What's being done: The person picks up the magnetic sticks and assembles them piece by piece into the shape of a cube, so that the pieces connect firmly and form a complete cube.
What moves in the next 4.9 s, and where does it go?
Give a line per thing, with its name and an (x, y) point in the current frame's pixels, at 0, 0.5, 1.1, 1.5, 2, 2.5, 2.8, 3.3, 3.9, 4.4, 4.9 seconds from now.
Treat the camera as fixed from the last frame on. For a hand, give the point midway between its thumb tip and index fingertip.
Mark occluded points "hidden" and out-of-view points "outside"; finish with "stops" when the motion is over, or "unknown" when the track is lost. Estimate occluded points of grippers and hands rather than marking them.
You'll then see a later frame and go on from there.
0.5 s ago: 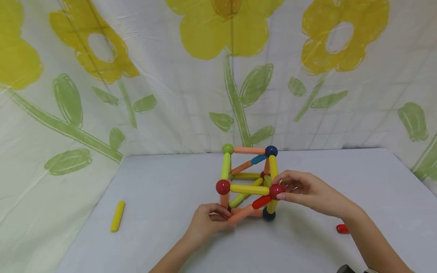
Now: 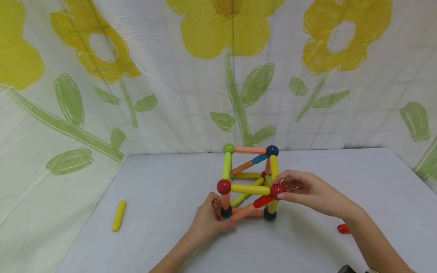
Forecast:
long yellow magnetic stick: (119, 215) (119, 215) (119, 215) (119, 215) (119, 215) (119, 215) (120, 216) (133, 204) (200, 194) (238, 199) (242, 202)
short red magnetic stick: (348, 228) (348, 228) (348, 228) (348, 228) (348, 228) (348, 228) (351, 229) (344, 214) (307, 188) (282, 194) (280, 198)
left hand: (226, 216) (227, 210) (226, 209) (228, 212) (183, 208) (120, 207) (118, 211) (132, 202) (199, 194) (236, 199) (240, 202)
right hand: (273, 192) (273, 192) (273, 193) (277, 190) (315, 195) (345, 223) (345, 230) (337, 214) (299, 189) (273, 194) (270, 196)

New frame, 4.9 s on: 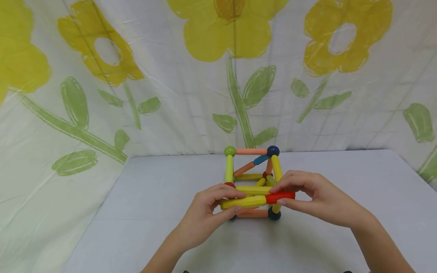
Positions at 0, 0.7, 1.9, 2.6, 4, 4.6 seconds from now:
long yellow magnetic stick: (244, 202) (260, 224) (259, 166) (264, 170) (262, 175) (262, 175)
short red magnetic stick: (280, 197) (273, 189) (237, 142) (244, 146) (240, 159) (240, 159)
left hand: (242, 203) (260, 219) (257, 160) (244, 144) (238, 160) (235, 155)
right hand: (272, 197) (269, 182) (277, 182) stops

